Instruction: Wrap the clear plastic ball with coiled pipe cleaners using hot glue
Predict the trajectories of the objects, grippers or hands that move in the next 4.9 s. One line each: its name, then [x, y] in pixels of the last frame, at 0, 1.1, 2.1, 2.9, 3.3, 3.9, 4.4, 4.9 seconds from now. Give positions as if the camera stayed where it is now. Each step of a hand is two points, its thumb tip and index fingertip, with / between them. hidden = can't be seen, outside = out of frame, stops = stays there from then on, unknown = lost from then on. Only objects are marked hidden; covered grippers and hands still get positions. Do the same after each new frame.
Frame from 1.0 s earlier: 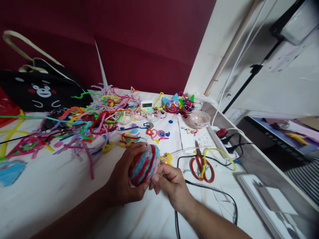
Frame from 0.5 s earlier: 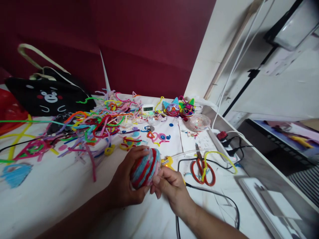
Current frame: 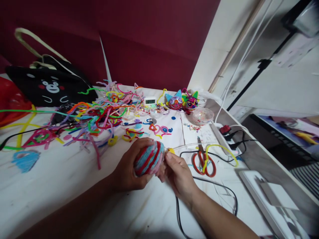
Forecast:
plastic ball wrapped in striped pipe cleaners: [150, 159] [165, 137] hidden [122, 133] [130, 144] [132, 149] [132, 149] [130, 144]
left hand: [151, 173]/[154, 145] [133, 145]/[135, 142] unknown
right hand: [166, 153]/[159, 170] [178, 148]/[177, 154] [161, 158]/[158, 157] [143, 173]/[147, 176] [141, 168]/[137, 160] [137, 164]/[134, 156] [135, 166]/[136, 157] [154, 161]/[151, 156]

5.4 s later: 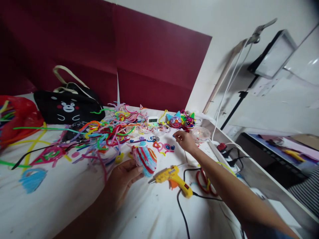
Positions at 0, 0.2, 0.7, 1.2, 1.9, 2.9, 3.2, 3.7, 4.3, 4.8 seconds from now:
plastic ball wrapped in striped pipe cleaners: [145, 160] [144, 161] [144, 160] [146, 161] [147, 160] [160, 162] [162, 163] [161, 171] [155, 176] [140, 152]
long lilac pipe cleaner: hidden hidden hidden [180, 107] [182, 177] [191, 186] [194, 187] [198, 187] [195, 196] outside
left hand: [146, 167]/[146, 164] [144, 166]/[145, 164] [143, 165]/[142, 164] [144, 166]/[145, 163] [147, 170]/[145, 164] [152, 177]/[154, 158] [154, 182]/[155, 158] [153, 203]/[154, 156] [150, 204]/[155, 160] [148, 166]/[136, 144]
right hand: [172, 137]/[173, 135] [169, 129]/[170, 126] [165, 126]/[166, 124] [177, 104]/[177, 108] [162, 182]/[166, 179] [174, 184]/[172, 183] [177, 182]/[176, 183] [182, 186]/[184, 191] [177, 184]/[174, 194] outside

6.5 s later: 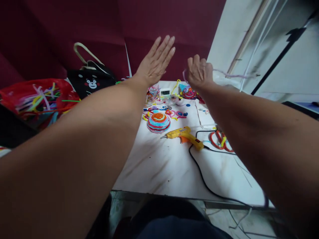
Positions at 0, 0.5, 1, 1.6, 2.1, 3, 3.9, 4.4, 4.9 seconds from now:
long lilac pipe cleaner: [217, 71] [197, 65] [174, 57] [194, 116] [204, 116] [195, 127] [192, 131] [195, 133] [194, 139]
left hand: [167, 70]/[178, 49] [177, 57]/[188, 40] [172, 61]/[175, 69] [159, 104]/[155, 109] [140, 101]/[139, 108] [156, 93]/[152, 101] [168, 96]/[160, 103] [165, 97]/[160, 103] [159, 103]/[161, 106]
right hand: [188, 68]/[187, 67] [185, 65]/[187, 65] [176, 60]/[176, 62] [179, 103]/[178, 105] [187, 100]/[187, 103] [154, 96]/[167, 110] [165, 100]/[169, 107] [167, 101]/[171, 107] [167, 105]/[171, 111]

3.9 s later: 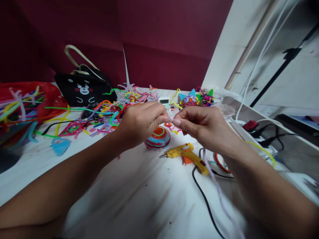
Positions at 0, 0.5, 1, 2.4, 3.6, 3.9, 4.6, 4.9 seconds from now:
plastic ball wrapped in striped pipe cleaners: [158, 137] [158, 137] [158, 137] [152, 123] [153, 119] stops
long lilac pipe cleaner: [208, 166] [209, 167] [205, 171] [196, 178] [151, 179] [147, 181] [140, 185] [138, 186]
left hand: [175, 117]/[164, 123] [171, 116]/[163, 122] [162, 121]/[163, 124] [152, 128]/[143, 113] [150, 139]/[148, 111] [149, 138]/[146, 110] [149, 134]/[147, 112] [150, 137]/[145, 112]
right hand: [171, 122]/[175, 129] [172, 121]/[177, 129] [171, 123]/[175, 129] [167, 127]/[174, 130] [168, 117]/[171, 125] [168, 117]/[172, 124] [175, 117]/[176, 122] [173, 117]/[175, 124]

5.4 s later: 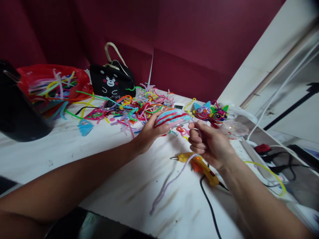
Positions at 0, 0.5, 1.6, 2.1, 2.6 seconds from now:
plastic ball wrapped in striped pipe cleaners: [173, 120] [168, 119] [167, 117] stops
long lilac pipe cleaner: [178, 174] [199, 188] [170, 186] [135, 170] [135, 170]
yellow hot glue gun: [194, 161] [194, 161] [194, 161] [194, 158] [205, 150]
left hand: [171, 125]/[168, 110] [167, 120]/[165, 114] [166, 121]/[164, 113] [167, 121]/[165, 114] [165, 119]/[164, 110]
right hand: [195, 120]/[191, 129] [182, 160]/[180, 164] [172, 172]/[172, 176] [203, 165]/[207, 170] [206, 157]/[208, 162]

